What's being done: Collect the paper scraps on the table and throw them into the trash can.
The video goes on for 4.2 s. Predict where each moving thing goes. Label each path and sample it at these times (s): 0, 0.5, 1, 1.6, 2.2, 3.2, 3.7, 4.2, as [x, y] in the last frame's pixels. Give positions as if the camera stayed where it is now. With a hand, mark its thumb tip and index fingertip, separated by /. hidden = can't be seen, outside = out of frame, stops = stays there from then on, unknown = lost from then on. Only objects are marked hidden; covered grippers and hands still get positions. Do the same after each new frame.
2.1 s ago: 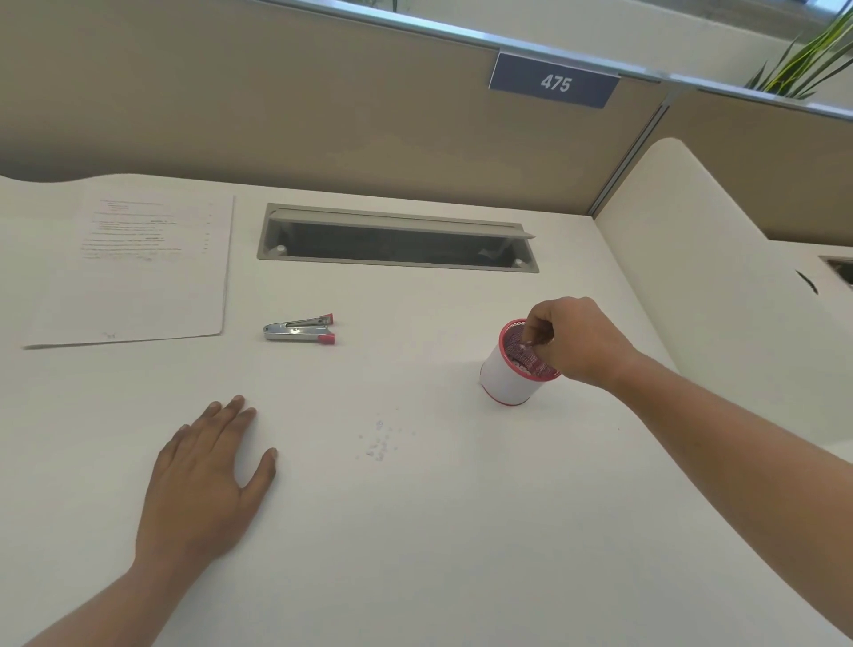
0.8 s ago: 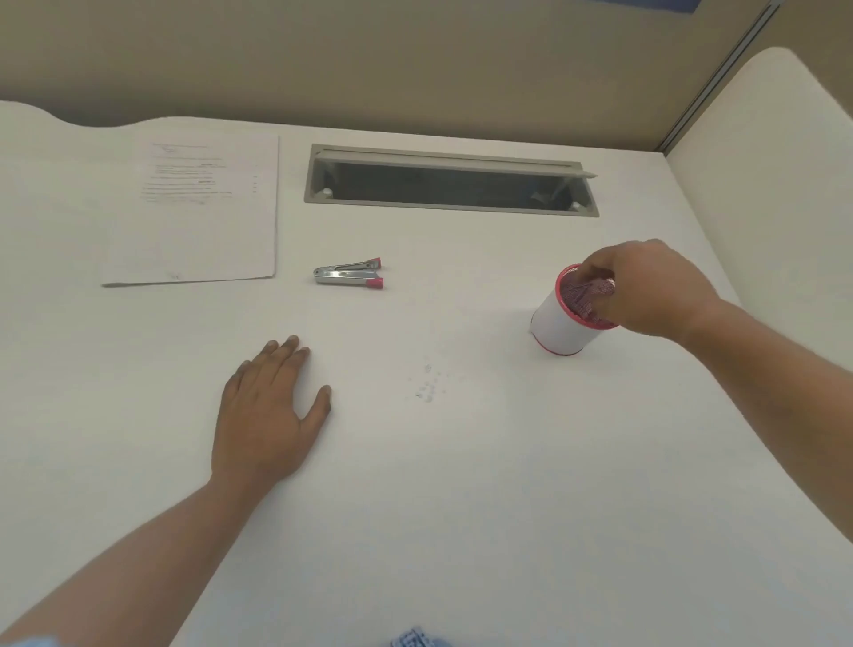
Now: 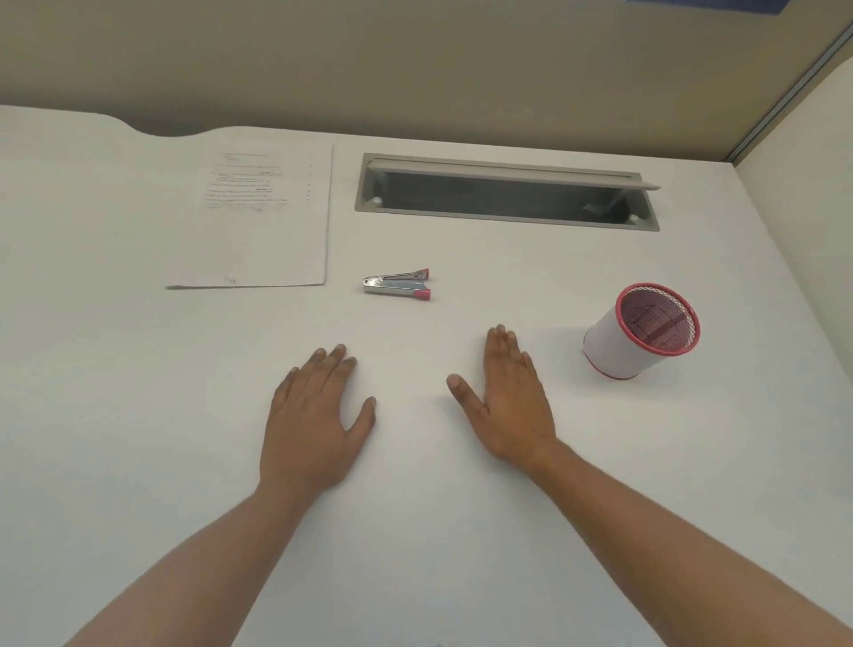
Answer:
right hand: [456, 376]/[495, 330] [468, 392]/[451, 363] [448, 399]/[443, 375] [495, 351]/[470, 333] [507, 393]/[479, 386] [504, 414]/[491, 421] [476, 415]/[475, 421] [475, 425]/[465, 402]

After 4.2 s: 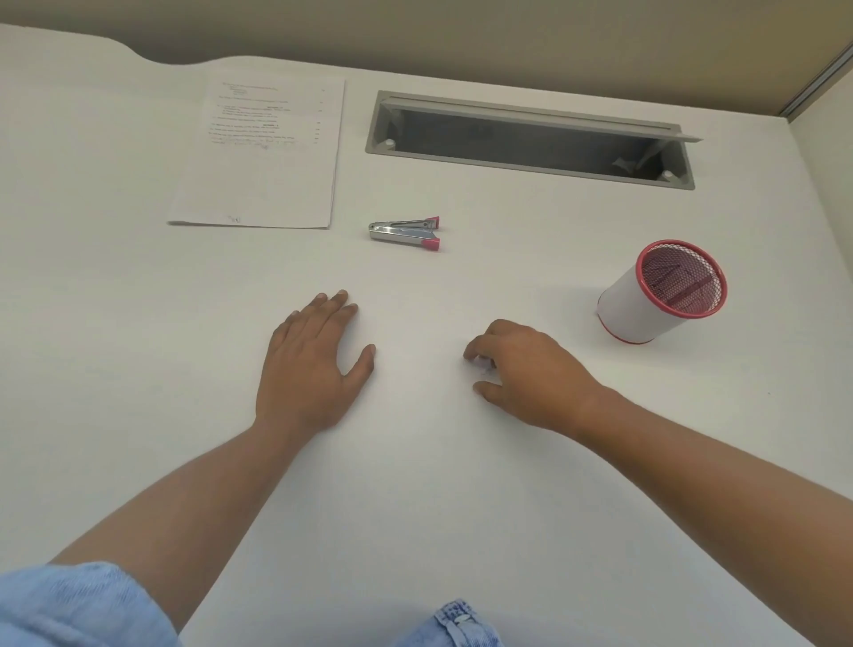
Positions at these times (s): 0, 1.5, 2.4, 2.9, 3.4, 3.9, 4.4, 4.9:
bunch of tiny paper scraps: [484, 364] [714, 248] [679, 259] hidden hidden hidden hidden hidden
tiny paper scrap: hidden [494, 370] [494, 370] [494, 370] [494, 370] [558, 336] [628, 298] [706, 256]
right hand: [476, 379]/[467, 356] [702, 264]/[700, 258] [682, 248]/[661, 248] [544, 347]/[515, 344] [523, 349]/[496, 348] [528, 371]/[508, 382] [501, 371]/[492, 369] [707, 264]/[705, 260]

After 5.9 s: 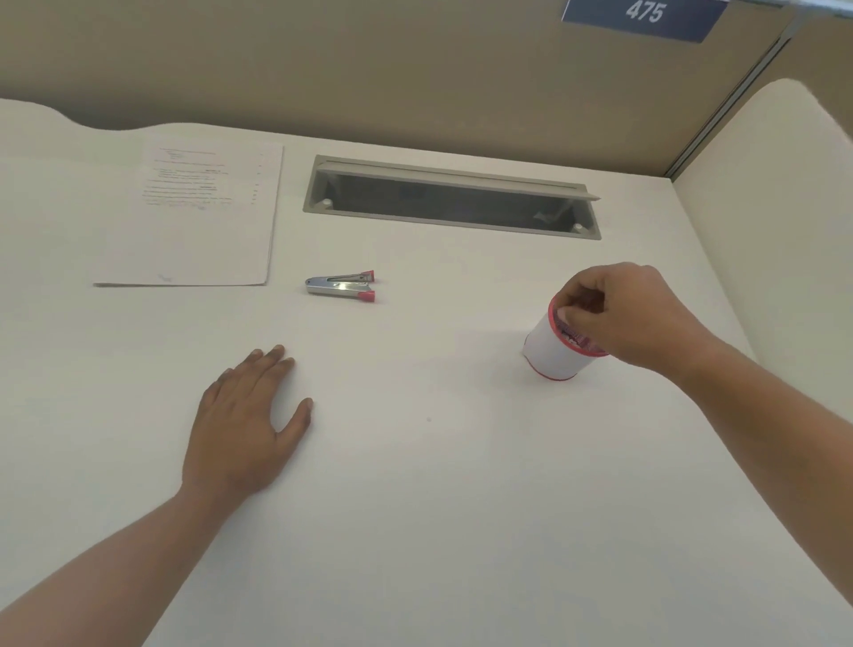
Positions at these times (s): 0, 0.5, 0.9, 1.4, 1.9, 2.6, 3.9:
right hand: [570, 308]/[556, 311] [445, 411]/[441, 419] [447, 415]/[446, 420] [540, 332]/[542, 343] [607, 314]/[584, 317] [472, 428]/[473, 435] [615, 316]/[583, 306]

